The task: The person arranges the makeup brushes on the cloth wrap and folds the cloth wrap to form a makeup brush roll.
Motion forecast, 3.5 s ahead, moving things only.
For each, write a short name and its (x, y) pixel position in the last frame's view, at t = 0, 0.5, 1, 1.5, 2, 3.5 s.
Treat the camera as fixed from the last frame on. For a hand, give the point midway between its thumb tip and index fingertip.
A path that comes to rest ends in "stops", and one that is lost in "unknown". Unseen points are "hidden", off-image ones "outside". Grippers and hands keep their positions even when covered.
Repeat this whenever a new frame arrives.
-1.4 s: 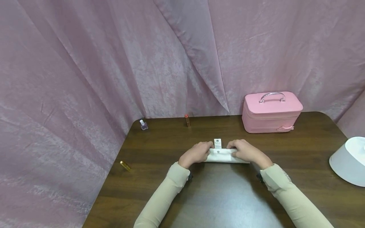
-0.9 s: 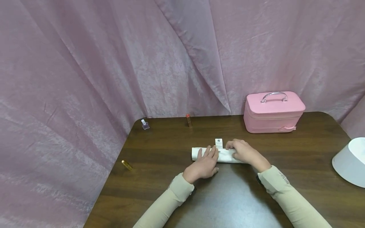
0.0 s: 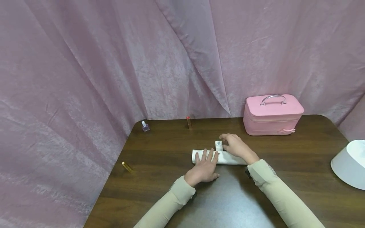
right hand: (219, 142) (217, 145) (218, 151) (219, 152) (218, 154) (224, 156)

